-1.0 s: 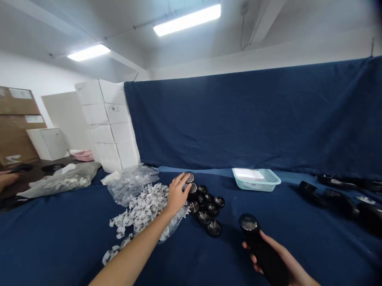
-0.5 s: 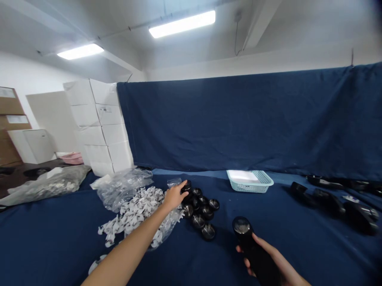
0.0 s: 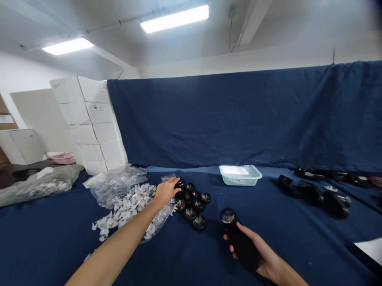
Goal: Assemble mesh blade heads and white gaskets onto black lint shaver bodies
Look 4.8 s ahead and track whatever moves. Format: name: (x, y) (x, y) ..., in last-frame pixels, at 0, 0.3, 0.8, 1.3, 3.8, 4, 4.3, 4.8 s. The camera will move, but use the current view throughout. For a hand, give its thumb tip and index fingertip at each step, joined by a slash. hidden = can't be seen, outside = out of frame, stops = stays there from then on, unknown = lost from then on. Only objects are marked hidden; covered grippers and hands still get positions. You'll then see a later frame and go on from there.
black lint shaver: (240, 240) (239, 241) (239, 241) (246, 220) (243, 223) stops
white paper sheet: (372, 250) (372, 250) (372, 250) (372, 250) outside outside outside outside
left hand: (180, 186)/(179, 180) (180, 187)/(179, 180) (180, 193)/(180, 184) (217, 240)/(219, 236) (230, 227)/(229, 216) stops
right hand: (235, 223)/(227, 232) (235, 223)/(227, 232) (236, 226)/(232, 229) (251, 213)/(250, 211) outside outside outside outside

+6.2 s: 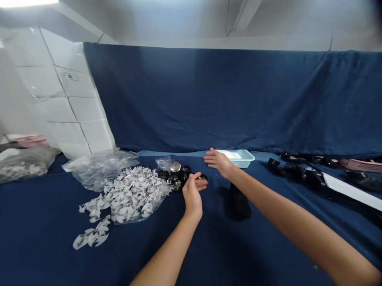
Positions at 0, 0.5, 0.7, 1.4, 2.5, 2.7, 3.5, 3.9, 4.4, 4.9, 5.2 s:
black lint shaver: (240, 203) (240, 203) (240, 203) (240, 200) (232, 203) (234, 202) (241, 214) (240, 214) (228, 202) (232, 204) (235, 209)
left hand: (193, 174)/(202, 174) (189, 171)/(195, 194) (197, 172)/(201, 195) (239, 198)/(233, 185) (243, 213)/(230, 193) (246, 220)/(230, 193) (250, 245)/(244, 218) (252, 239)/(244, 218) (219, 212)/(225, 202) (224, 214)/(225, 205) (232, 221)/(229, 212)
right hand: (208, 150)/(205, 152) (184, 171)/(183, 189) (188, 172)/(188, 183) (232, 177)/(233, 174) (242, 190)/(231, 197) (244, 189)/(234, 191) (239, 193)/(233, 206) (238, 189)/(231, 203) (233, 189)/(224, 188) (234, 204)/(226, 194) (237, 208)/(229, 200)

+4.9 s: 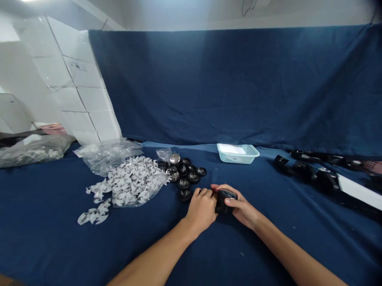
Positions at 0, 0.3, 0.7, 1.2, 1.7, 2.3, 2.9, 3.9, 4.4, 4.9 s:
black lint shaver: (224, 201) (227, 206) (229, 208) (228, 210) (227, 204) (225, 206) (221, 191) (226, 201) stops
left hand: (216, 210)/(218, 201) (224, 217)/(222, 208) (224, 217)/(221, 209) (225, 219)/(222, 212) (221, 211)/(220, 205) (231, 227)/(224, 201) (199, 178)/(199, 193) (219, 205)/(224, 201) stops
right hand: (225, 201)/(219, 191) (227, 205)/(220, 196) (229, 208)/(221, 197) (232, 211)/(221, 200) (225, 201)/(219, 193) (226, 195)/(222, 190) (231, 181)/(225, 184) (229, 186)/(222, 186) (230, 184)/(227, 186) (232, 183)/(228, 186)

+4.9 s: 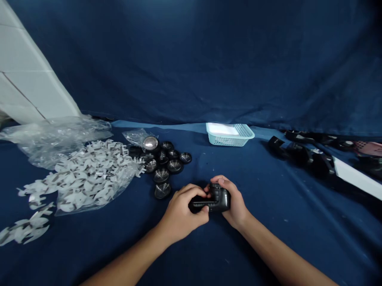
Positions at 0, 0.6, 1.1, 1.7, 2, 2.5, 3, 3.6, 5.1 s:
black lint shaver: (213, 201) (212, 199) (212, 200) (212, 200) (211, 200) (213, 199) (210, 196) (200, 194) (208, 190)
left hand: (205, 209)/(210, 200) (203, 207)/(209, 194) (204, 207)/(210, 193) (205, 209)/(213, 193) (203, 207)/(212, 193) (204, 208)/(211, 196) (188, 205)/(201, 200) (187, 205)/(195, 197) (194, 207)/(202, 188)
right hand: (219, 180)/(214, 183) (215, 182)/(214, 182) (216, 181)/(214, 182) (215, 182)/(213, 182) (215, 183)/(212, 184) (216, 180)/(211, 181) (218, 173)/(207, 178) (221, 142)/(221, 137) (221, 196)/(220, 178)

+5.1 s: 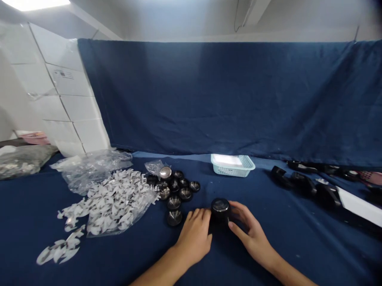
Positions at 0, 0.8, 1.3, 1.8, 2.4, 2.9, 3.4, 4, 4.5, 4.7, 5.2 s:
black lint shaver: (219, 217) (233, 221) (229, 221) (234, 221) (226, 243) (231, 223) (230, 220) (216, 214) (222, 220) (223, 217) (218, 213)
left hand: (206, 235)/(213, 215) (235, 262)/(229, 218) (215, 226)/(214, 216) (228, 246)/(220, 210) (212, 234)/(224, 218) (218, 222)/(223, 217) (217, 222)/(221, 220) (215, 227)/(217, 227) (216, 228)/(219, 229) (216, 228)/(218, 227) (217, 230)/(217, 232)
right hand: (231, 223)/(229, 205) (240, 212)/(244, 199) (236, 213)/(235, 209) (238, 214)/(237, 197) (234, 223)/(227, 214) (236, 222)/(230, 209) (230, 231)/(228, 231) (227, 230)/(226, 221) (228, 231)/(229, 229) (227, 232)/(228, 232) (229, 230)/(225, 219)

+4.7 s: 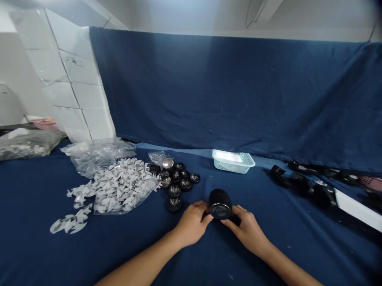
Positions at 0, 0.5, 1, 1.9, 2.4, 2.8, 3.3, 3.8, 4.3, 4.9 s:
black lint shaver: (220, 205) (215, 201) (225, 203) (219, 201) (228, 201) (233, 212) (229, 217) (226, 211) (223, 207) (225, 213)
left hand: (212, 215)/(214, 214) (213, 217)/(213, 218) (214, 215)/(214, 216) (214, 218)/(211, 219) (214, 214)/(213, 213) (216, 224)/(213, 218) (224, 240)/(223, 205) (212, 219)/(214, 201) (214, 216)/(211, 197) (215, 221)/(214, 203)
right hand: (222, 219)/(223, 219) (224, 217)/(221, 207) (224, 218)/(225, 219) (226, 214)/(225, 210) (228, 210)/(225, 214) (226, 218)/(223, 209) (226, 222)/(222, 210) (238, 205)/(231, 205) (237, 202)/(235, 205) (238, 199)/(231, 201)

